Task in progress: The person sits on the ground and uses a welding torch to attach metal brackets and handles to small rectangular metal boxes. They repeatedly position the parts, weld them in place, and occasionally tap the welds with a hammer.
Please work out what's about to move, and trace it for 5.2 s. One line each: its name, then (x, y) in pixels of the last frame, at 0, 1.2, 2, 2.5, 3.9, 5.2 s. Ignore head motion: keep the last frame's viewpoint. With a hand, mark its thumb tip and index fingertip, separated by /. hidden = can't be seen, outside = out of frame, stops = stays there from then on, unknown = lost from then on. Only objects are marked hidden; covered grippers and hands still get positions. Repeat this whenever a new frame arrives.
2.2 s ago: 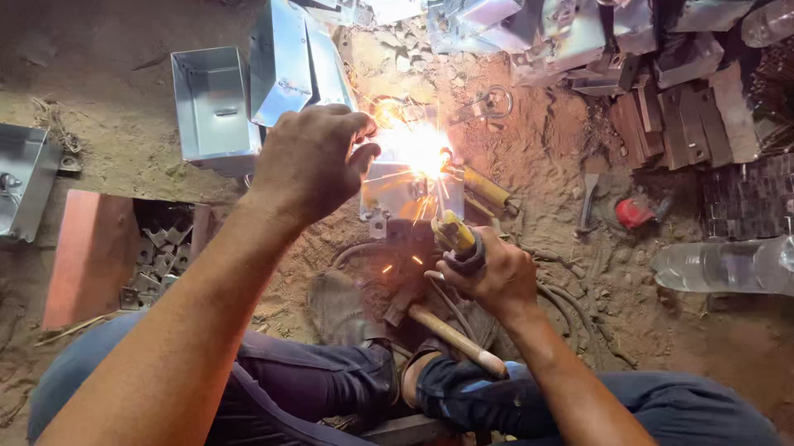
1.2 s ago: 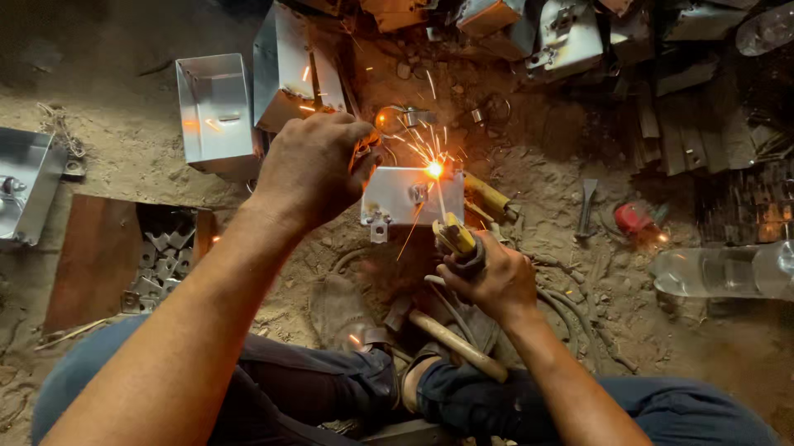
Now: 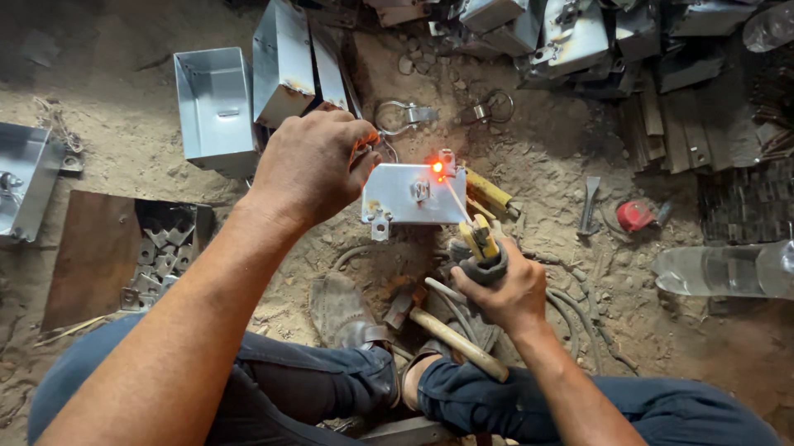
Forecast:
yellow welding electrode holder: (483, 244) (483, 240) (483, 239) (522, 231) (497, 249) (439, 274)
right hand: (456, 270)/(479, 243) (455, 264)/(480, 240) (454, 263)/(480, 243) (481, 246)/(513, 230) (460, 275)/(483, 252) (413, 303)/(432, 275)

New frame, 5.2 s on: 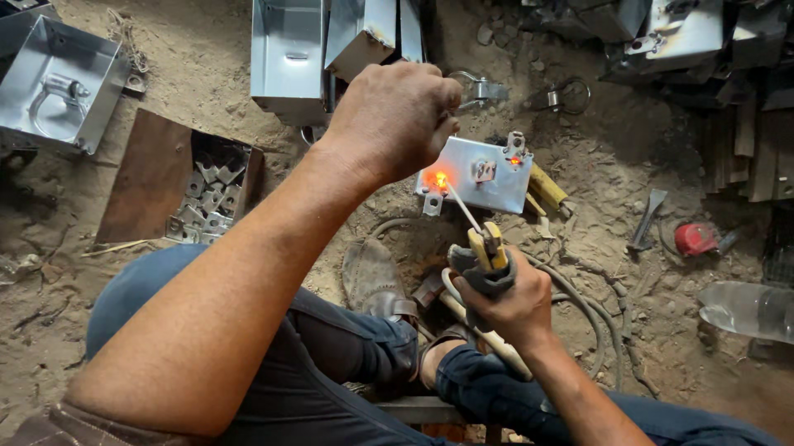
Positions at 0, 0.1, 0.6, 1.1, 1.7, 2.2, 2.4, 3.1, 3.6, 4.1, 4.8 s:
left hand: (452, 125)/(446, 113) (453, 126)/(446, 112) (456, 122)/(446, 110) (456, 124)/(444, 113) (453, 122)/(444, 113) (421, 101)/(450, 99) (422, 104)/(450, 100) (426, 99)/(452, 100) (422, 98)/(450, 95) (422, 101)/(447, 105) (423, 106)/(455, 87)

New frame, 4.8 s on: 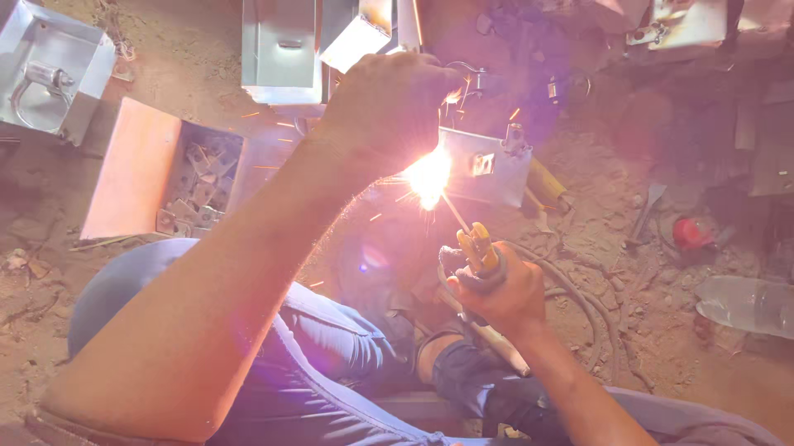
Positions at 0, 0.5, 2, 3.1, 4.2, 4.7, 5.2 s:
yellow welding electrode holder: (479, 254) (480, 254) (602, 232) (618, 235) stops
metal box with welded brackets: (474, 167) (474, 167) (474, 167) (474, 167) (487, 144) (449, 128) (353, 159)
left hand: (425, 103)/(457, 85) (427, 105)/(449, 95) (437, 118)/(444, 107) (429, 110)/(443, 104) (416, 117)/(420, 101) (154, 170)/(148, 134) (166, 277)/(166, 253)
right hand: (454, 279)/(478, 262) (453, 279)/(480, 265) (589, 249)/(626, 236) (579, 169)/(528, 174) (535, 151)/(531, 152) (492, 114)/(489, 118) (352, 161)/(353, 151)

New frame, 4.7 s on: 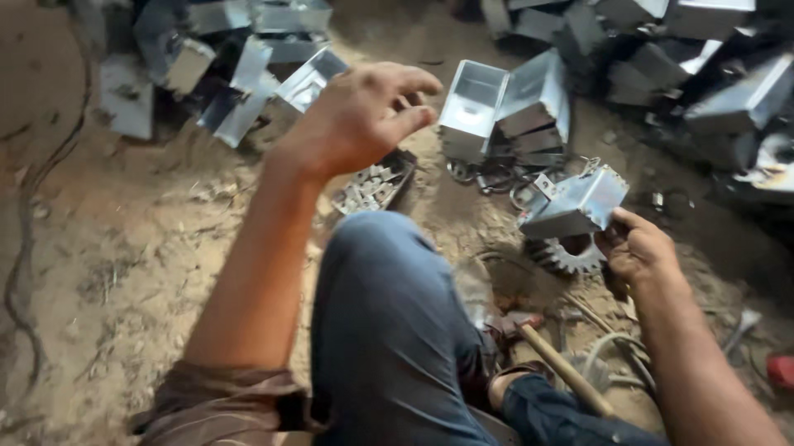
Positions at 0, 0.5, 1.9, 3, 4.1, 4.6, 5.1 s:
metal box with welded brackets: (574, 204) (486, 189) (213, 94) stops
open slotted metal box: (474, 102) (474, 102) (474, 102) (474, 102) (566, 60) (574, 223) (594, 233)
left hand: (428, 113)/(429, 93) (359, 192)/(365, 177) (280, 153)/(283, 139) (507, 174)/(509, 156) (541, 119)/(538, 130) (543, 265)/(538, 264) (558, 269)/(561, 267)
right hand: (616, 211)/(612, 213) (499, 187)/(500, 182) (672, 264)/(674, 249) (673, 338)/(703, 299) (649, 364)/(667, 325) (660, 372)/(680, 333) (655, 370)/(676, 329)

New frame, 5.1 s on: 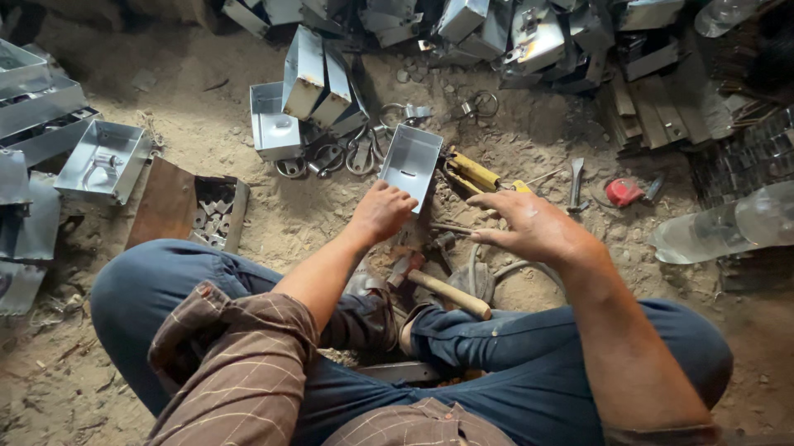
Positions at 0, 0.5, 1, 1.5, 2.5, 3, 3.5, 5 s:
left hand: (405, 212)/(408, 208) (381, 205)/(383, 204) (383, 212)/(385, 196) (352, 180)/(352, 174) (362, 176)/(366, 173) (362, 169)/(366, 163) (356, 125)/(352, 123) (345, 103)/(345, 108)
right hand: (474, 238)/(473, 198) (483, 226)/(483, 193) (481, 231)/(480, 199) (475, 233)/(473, 201) (476, 226)/(472, 194) (474, 227)/(473, 195) (475, 227)/(473, 194) (434, 232)/(440, 202)

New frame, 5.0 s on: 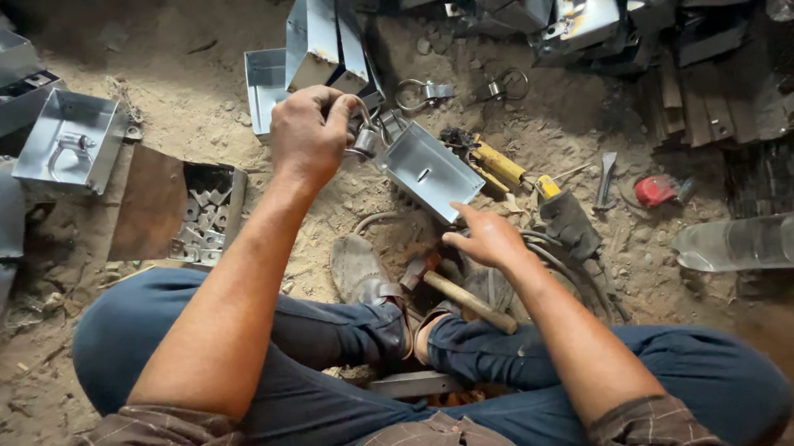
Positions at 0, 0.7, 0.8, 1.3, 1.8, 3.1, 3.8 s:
metal ring handle with clip: (356, 129) (408, 160) (413, 161) (431, 167) (426, 161) stops
wooden-handled hammer: (457, 295) (457, 295) (457, 295) (449, 292) (444, 289) (507, 161) (469, 187)
left hand: (352, 95)/(351, 101) (408, 140)/(407, 140) (411, 141)/(411, 139) (421, 144)/(411, 147) (414, 143)/(408, 139) (407, 132)/(403, 136) (423, 142)/(413, 144)
right hand: (447, 239)/(454, 202) (462, 230)/(475, 193) (458, 223)/(473, 189) (449, 293)/(460, 288) (453, 305)/(461, 299) (499, 188)/(500, 194) (461, 204)/(481, 217)

